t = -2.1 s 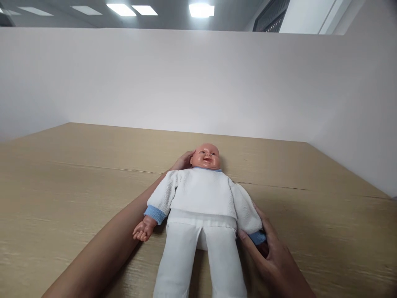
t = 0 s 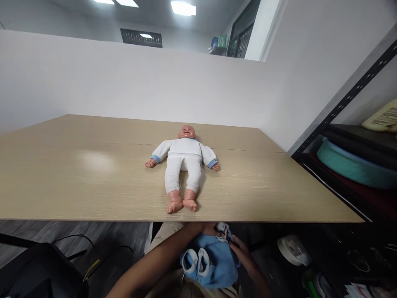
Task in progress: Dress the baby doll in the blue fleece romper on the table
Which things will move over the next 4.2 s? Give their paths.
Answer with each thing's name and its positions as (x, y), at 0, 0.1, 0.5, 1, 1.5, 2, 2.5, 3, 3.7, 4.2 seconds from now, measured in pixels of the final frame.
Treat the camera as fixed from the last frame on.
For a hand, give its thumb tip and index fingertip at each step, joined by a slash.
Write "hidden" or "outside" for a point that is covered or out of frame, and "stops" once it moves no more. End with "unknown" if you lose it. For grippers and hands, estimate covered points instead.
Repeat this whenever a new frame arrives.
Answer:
blue fleece romper: (217, 258) (218, 258) (215, 264) (189, 209) (189, 149) (181, 150) (185, 149) (187, 147) (192, 148) (192, 169)
right hand: (229, 236)/(224, 236) (230, 237)/(227, 237) (220, 268)/(217, 263) (192, 199)/(195, 190) (198, 135)/(200, 134) (192, 156)/(183, 146) (198, 156)/(189, 152) (203, 160)/(188, 157) (207, 162)/(197, 159) (189, 173)/(185, 156)

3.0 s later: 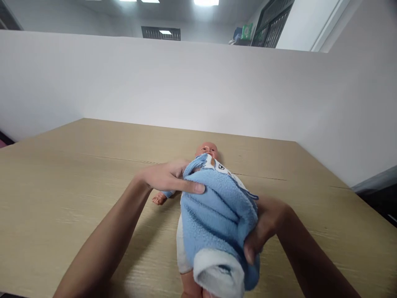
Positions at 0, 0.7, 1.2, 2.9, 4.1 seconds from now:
blue fleece romper: (218, 222) (227, 224) (230, 282) (196, 262) (201, 238)
left hand: (200, 196)/(202, 193) (203, 231)/(216, 211) outside/(224, 266) (182, 264)/(183, 256) (174, 236)/(179, 223)
right hand: (256, 276)/(219, 238) (266, 282)/(234, 240) (223, 295)/(212, 229) (199, 259)/(198, 242) (211, 241)/(204, 216)

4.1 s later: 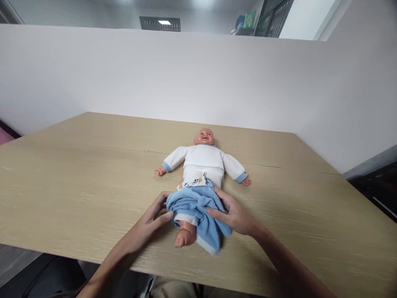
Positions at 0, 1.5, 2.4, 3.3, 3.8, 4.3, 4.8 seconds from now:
blue fleece romper: (198, 210) (215, 217) (219, 217) (217, 211) (217, 221) (214, 234) (213, 235)
left hand: (175, 208)/(180, 199) (209, 209)/(211, 200) (207, 217)/(215, 211) (208, 211)/(218, 201) (219, 218)/(229, 205) (212, 231)/(218, 207) (212, 234)/(216, 203)
right hand: (207, 212)/(202, 194) (229, 212)/(216, 207) (232, 212)/(221, 210) (233, 223)/(221, 205) (224, 223)/(221, 217) (229, 242)/(231, 233) (225, 237)/(223, 227)

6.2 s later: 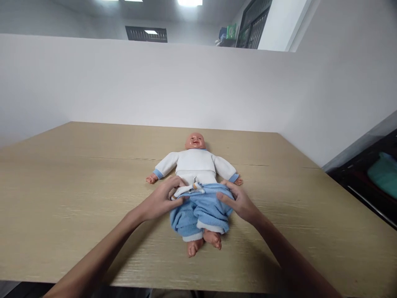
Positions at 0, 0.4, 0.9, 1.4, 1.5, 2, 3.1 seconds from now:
blue fleece romper: (202, 209) (200, 209) (196, 207) (193, 195) (193, 197) (192, 202) (191, 201)
left hand: (188, 198)/(187, 195) (183, 202)/(185, 197) (178, 191)/(183, 192) (184, 166)/(182, 168) (177, 172)/(178, 173) (170, 182)/(174, 178) (171, 170)/(171, 173)
right hand: (217, 194)/(219, 195) (215, 184)/(213, 187) (215, 186)/(215, 189) (210, 169)/(212, 172) (212, 175)/(213, 178) (212, 180)/(212, 183) (211, 177)/(213, 179)

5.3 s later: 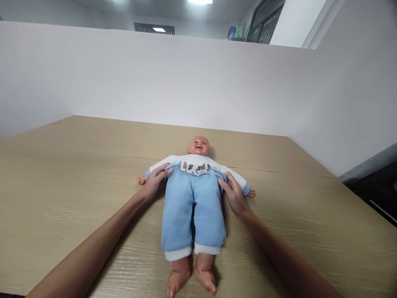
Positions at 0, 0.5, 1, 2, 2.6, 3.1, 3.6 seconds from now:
left hand: (173, 170)/(175, 172) (176, 175)/(179, 175) (176, 166)/(182, 168) (175, 168)/(175, 172) (173, 167)/(174, 172) (174, 166)/(176, 168) (171, 164)/(173, 163)
right hand: (219, 179)/(220, 183) (217, 182)/(220, 189) (223, 173)/(217, 169) (221, 175)/(220, 175) (226, 175)/(220, 176) unknown

